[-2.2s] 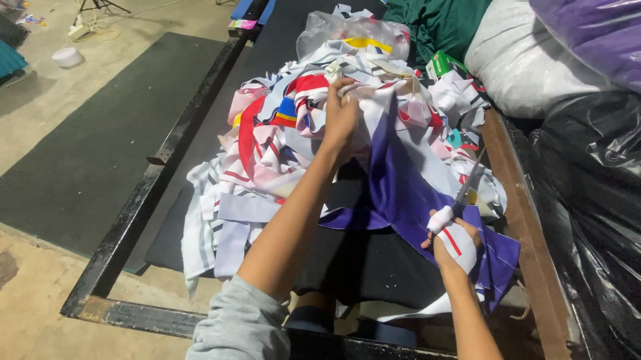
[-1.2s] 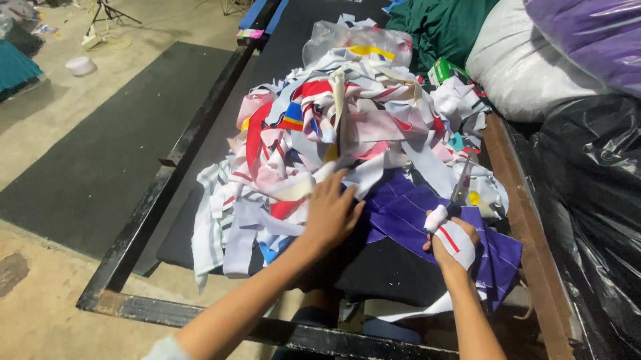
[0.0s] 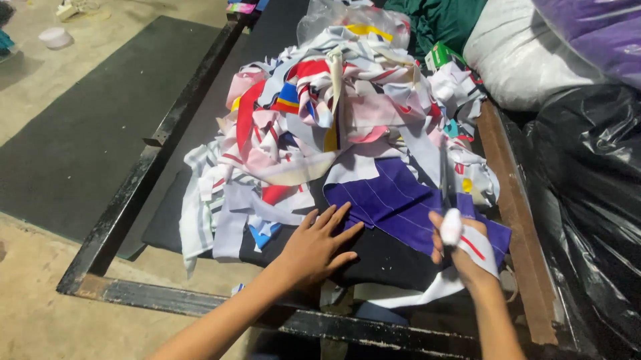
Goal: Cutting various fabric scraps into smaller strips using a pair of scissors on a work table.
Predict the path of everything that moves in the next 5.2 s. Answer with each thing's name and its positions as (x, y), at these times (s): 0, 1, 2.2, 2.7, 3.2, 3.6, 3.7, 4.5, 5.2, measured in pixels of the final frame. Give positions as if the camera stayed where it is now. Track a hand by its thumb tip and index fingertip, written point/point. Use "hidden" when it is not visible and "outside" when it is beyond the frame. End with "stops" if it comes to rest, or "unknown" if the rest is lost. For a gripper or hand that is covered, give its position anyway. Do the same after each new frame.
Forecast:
large black-handled scissors: (446, 194) (413, 267) (412, 262) (410, 258) (415, 262) (411, 256) (411, 258) (403, 254) (399, 252)
left hand: (356, 253)/(363, 222) (366, 230)/(354, 178) (366, 231)/(343, 172) (367, 233)/(341, 172) (366, 233)/(341, 172) (366, 234)/(341, 172) (366, 234)/(341, 172) (363, 219)/(341, 173) (366, 226)/(341, 172)
right hand: (431, 214)/(434, 248) (428, 294)/(448, 319) (431, 294)/(458, 306) (427, 292)/(452, 307) (430, 299)/(462, 306) (427, 293)/(457, 303) (426, 293)/(456, 302) (418, 287)/(449, 307) (412, 287)/(442, 303)

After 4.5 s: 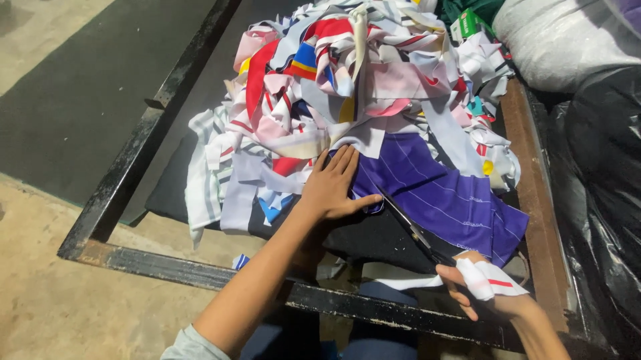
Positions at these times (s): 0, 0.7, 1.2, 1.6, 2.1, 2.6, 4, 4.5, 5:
large black-handled scissors: (419, 239) (415, 237) (411, 238) (405, 238) (400, 236) (409, 223) (394, 213) (392, 210) (390, 207)
left hand: (380, 200)/(358, 150) (381, 207)/(357, 149) (381, 208)/(357, 149) (381, 209)/(357, 150) (379, 211)/(356, 150) (380, 211)/(356, 149) (378, 214)/(350, 145) stops
right hand: (433, 273)/(463, 294) (426, 272)/(456, 290) (412, 273)/(451, 288) (394, 270)/(442, 280) (387, 268)/(437, 270) (415, 253)/(452, 264) (397, 238)/(428, 261) (395, 236)/(426, 259) (394, 232)/(424, 258)

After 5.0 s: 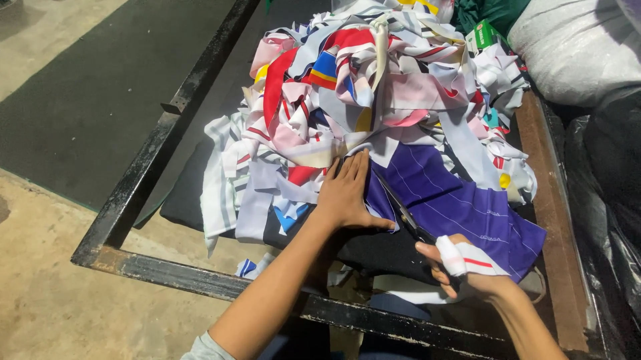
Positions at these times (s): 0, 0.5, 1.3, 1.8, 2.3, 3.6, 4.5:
large black-handled scissors: (410, 220) (405, 218) (402, 211) (470, 287) (460, 164) (480, 223) (433, 268)
purple pinstriped fabric piece: (456, 207) (456, 207) (456, 207) (456, 207) (454, 216) (446, 215) (452, 220)
narrow purple fabric offcut: hidden hidden (378, 201) (364, 194) (281, 189) stops
left hand: (395, 228)/(366, 151) (394, 230)/(367, 147) (391, 236)/(371, 146) (358, 216)/(371, 162) (428, 277)/(436, 250) (392, 219)/(370, 165) (395, 226)/(367, 161)
right hand: (414, 245)/(445, 273) (410, 238)/(439, 262) (404, 231)/(425, 259) (525, 333)/(513, 350) (452, 188)/(447, 208) (475, 264)/(483, 294) (445, 300)/(459, 333)

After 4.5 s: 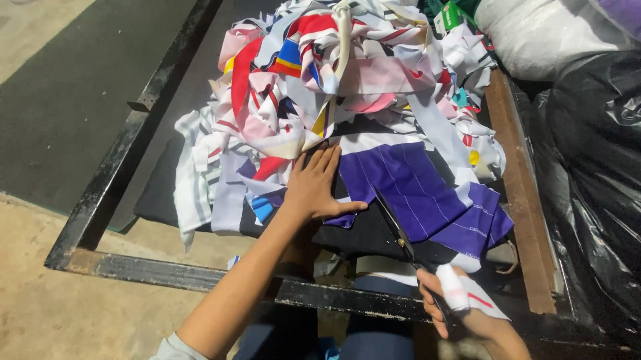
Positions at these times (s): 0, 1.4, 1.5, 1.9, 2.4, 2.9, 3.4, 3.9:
large black-handled scissors: (405, 245) (396, 238) (396, 236) (392, 231) (388, 224) (383, 216) (380, 213) (376, 205)
right hand: (416, 274)/(431, 304) (402, 263)/(426, 296) (400, 263)/(426, 298) (397, 255)/(424, 284) (391, 249)/(411, 282) (386, 239)/(405, 273) (383, 237)/(404, 269) (381, 227)/(398, 260)

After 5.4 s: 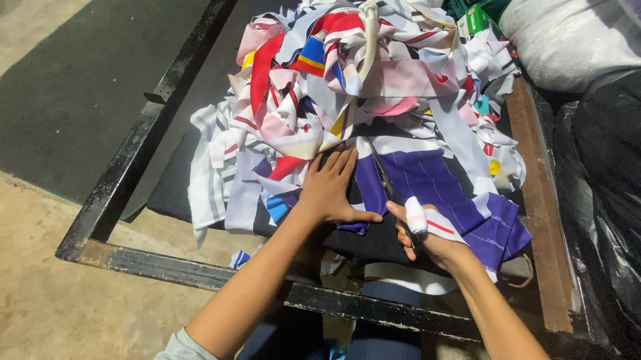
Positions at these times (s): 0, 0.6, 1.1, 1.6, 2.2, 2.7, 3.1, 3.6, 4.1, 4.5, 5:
large black-handled scissors: (389, 188) (383, 174) (425, 208) (487, 236) (497, 238) (506, 241) (510, 237) (528, 241) (585, 274) (516, 244) (479, 241)
purple pinstriped fabric piece: (441, 201) (441, 201) (441, 201) (453, 209) (411, 138) (409, 132) (377, 110) (378, 115) (378, 115) (378, 115) (382, 131)
long white fabric strip: (421, 285) (421, 285) (421, 285) (421, 285) (421, 285) (421, 285) (421, 285) (488, 292) (543, 311) (498, 147) hidden
purple fabric offcut with white end: (369, 185) (369, 185) (348, 174) (324, 182) stops
left hand: (380, 221)/(355, 152) (379, 220)/(355, 151) (333, 155)/(335, 144) (442, 219)/(434, 185) outside (459, 201)/(437, 157) (368, 142)/(368, 133) (427, 308)/(421, 308) (498, 266)/(464, 274) (468, 147)/(443, 123) (402, 255)/(417, 217)
right hand: (388, 202)/(399, 232) (375, 185)/(390, 213) (434, 248)/(446, 272) (469, 274)/(478, 301) (476, 274)/(483, 309) (483, 276)/(481, 306) (489, 273)/(482, 303) (509, 276)/(491, 298) (542, 297)/(516, 304) (482, 282)/(499, 315) (455, 282)/(467, 304)

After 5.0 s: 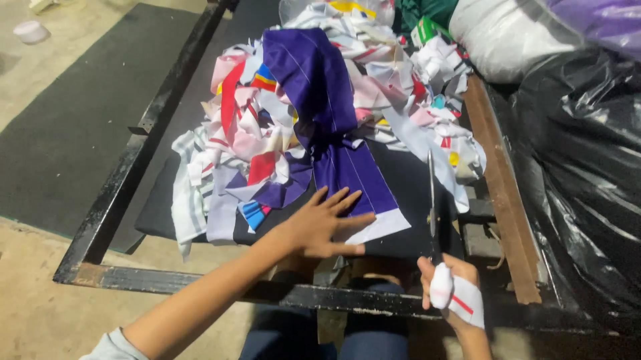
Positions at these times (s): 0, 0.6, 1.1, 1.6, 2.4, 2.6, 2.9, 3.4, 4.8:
large black-handled scissors: (434, 222) (422, 226) (426, 224) (370, 290) (354, 276) (354, 275) (352, 274) (351, 262) (347, 252)
left hand: (362, 242)/(377, 207) (364, 164)/(350, 124) (351, 204)/(350, 183) (333, 218)/(329, 215) (330, 223)/(328, 221) (330, 225)/(329, 223) (328, 225)/(329, 222) (319, 227)/(330, 222) (325, 227)/(333, 225)
right hand: (417, 262)/(430, 281) (406, 263)/(410, 281) (408, 268)/(415, 281) (390, 328)/(392, 353) (353, 303)/(358, 330) (351, 301)/(356, 329) (347, 303)/(356, 327) (346, 291)/(355, 324) (340, 281)/(353, 314)

